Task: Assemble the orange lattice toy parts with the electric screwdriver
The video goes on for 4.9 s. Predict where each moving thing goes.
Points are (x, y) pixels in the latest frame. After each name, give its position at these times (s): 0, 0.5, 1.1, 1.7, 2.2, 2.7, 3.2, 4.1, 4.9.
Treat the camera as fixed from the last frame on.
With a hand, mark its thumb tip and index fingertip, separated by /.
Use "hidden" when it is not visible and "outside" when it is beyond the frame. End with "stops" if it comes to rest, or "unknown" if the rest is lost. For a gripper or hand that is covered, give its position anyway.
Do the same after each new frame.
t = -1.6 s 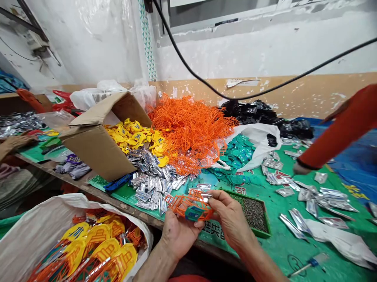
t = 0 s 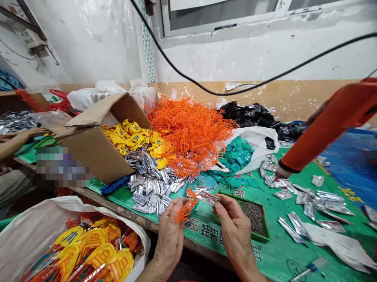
orange lattice toy frame with teal insert: (187, 207) (195, 216) (197, 217) (198, 218) (201, 228) (209, 255) (208, 258) (206, 265) (206, 264)
silver toy trim piece: (208, 198) (203, 202) (204, 207) (206, 211) (206, 210) (210, 226) (209, 229) (207, 235) (208, 235)
left hand: (183, 200)/(185, 202) (195, 213)/(193, 202) (196, 219)/(199, 213) (199, 220)/(202, 219) (191, 218)/(190, 203) (209, 239)/(219, 243) (206, 240)/(216, 240) (203, 247)/(209, 242) (204, 239)/(210, 242)
right hand: (216, 201)/(214, 198) (208, 207)/(206, 204) (208, 212)/(206, 207) (208, 214)/(205, 210) (208, 219)/(207, 217) (214, 234)/(213, 230) (214, 235)/(211, 233) (212, 240)/(209, 241) (212, 241)/(210, 241)

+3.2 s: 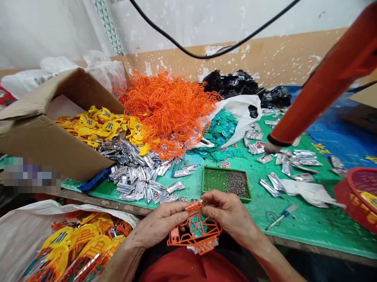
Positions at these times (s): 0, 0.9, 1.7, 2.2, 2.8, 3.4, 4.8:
orange lattice toy frame with teal insert: (196, 229) (194, 235) (194, 235) (198, 237) (202, 241) stops
silver toy trim piece: (196, 204) (194, 210) (195, 209) (199, 210) stops
left hand: (192, 214)/(203, 212) (190, 221)/(197, 215) (190, 214)/(197, 215) (192, 214)/(198, 221) (193, 225)/(195, 235) (191, 223)/(198, 230) (193, 218)/(195, 226)
right hand: (201, 208)/(199, 207) (199, 213)/(195, 215) (199, 213)/(197, 214) (202, 217)/(203, 213) (202, 219)/(204, 216) (203, 220)/(203, 216) (201, 220)/(204, 219)

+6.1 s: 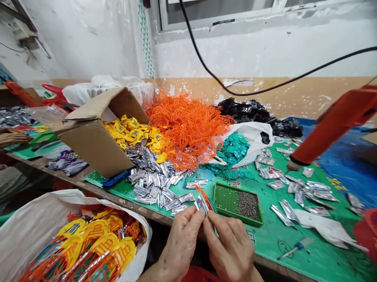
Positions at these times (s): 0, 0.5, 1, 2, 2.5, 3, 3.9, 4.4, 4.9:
orange lattice toy frame with teal insert: (204, 200) (199, 211) (202, 215) (203, 211) stops
silver toy trim piece: (202, 205) (196, 211) (201, 209) (203, 202) stops
orange electric screwdriver: (333, 125) (333, 125) (307, 134) (268, 147) (269, 150) (269, 149) (272, 150) stops
left hand: (205, 208)/(202, 223) (196, 206)/(191, 222) (201, 204)/(193, 218) (204, 201)/(196, 213) (205, 201)/(196, 213) (205, 202)/(197, 215) stops
right hand: (212, 233)/(202, 222) (307, 172)/(355, 162) unknown

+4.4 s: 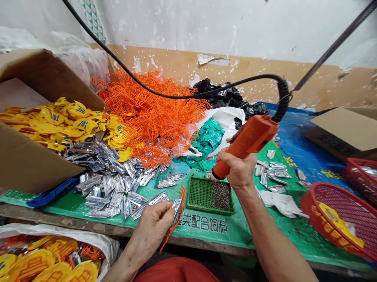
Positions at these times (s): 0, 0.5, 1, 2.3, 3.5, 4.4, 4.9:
orange lattice toy frame with teal insert: (177, 217) (177, 216) (176, 217) (180, 201) (182, 206) (179, 214) (181, 211)
orange electric screwdriver: (246, 144) (247, 145) (257, 153) (248, 167) (242, 170) (253, 150) (251, 150)
left hand: (177, 206)/(169, 223) (177, 205)/(170, 221) (178, 208)/(177, 222) (175, 214)/(177, 227) (180, 213)/(180, 223) (177, 212)/(178, 210) (180, 210)/(180, 208)
right hand: (219, 153)/(226, 146) (221, 151)/(228, 146) (224, 162)/(231, 139) (207, 177)/(217, 148) (192, 188)/(197, 173) (222, 156)/(227, 158) (220, 157)/(226, 156)

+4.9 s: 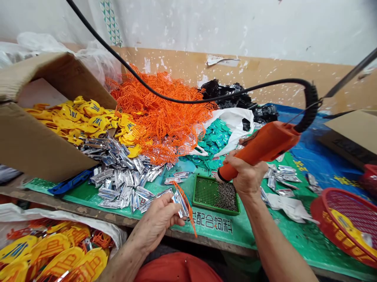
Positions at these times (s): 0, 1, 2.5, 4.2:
orange lattice toy frame with teal insert: (187, 207) (190, 205) (189, 207) (150, 205)
silver toy trim piece: (181, 204) (186, 202) (187, 200) (144, 188)
orange electric screwdriver: (259, 150) (267, 145) (263, 162) hidden
left hand: (187, 205)/(186, 204) (188, 203)/(186, 205) (188, 202)/(188, 202) (142, 187)/(142, 182)
right hand: (227, 156)/(233, 155) (234, 152)/(239, 154) (205, 184)/(211, 168) (150, 153)/(143, 146)

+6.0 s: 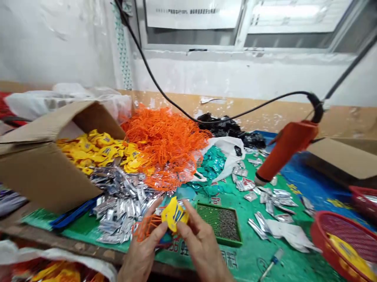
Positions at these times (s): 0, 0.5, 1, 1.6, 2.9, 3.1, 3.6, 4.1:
orange lattice toy frame with teal insert: (152, 230) hidden hidden (189, 218) (186, 224) (186, 223) (188, 225) (183, 273)
yellow toy hood with blue stripes: (174, 214) (185, 242) (203, 224) (209, 228) (214, 236) (215, 235) (213, 234) (190, 227)
right hand: (179, 223)/(181, 199) (184, 269)/(179, 236) (198, 238)/(196, 210) (209, 238)/(209, 212) (215, 255)/(216, 222) (214, 256)/(215, 222) (205, 255)/(215, 220) (197, 231)/(192, 217)

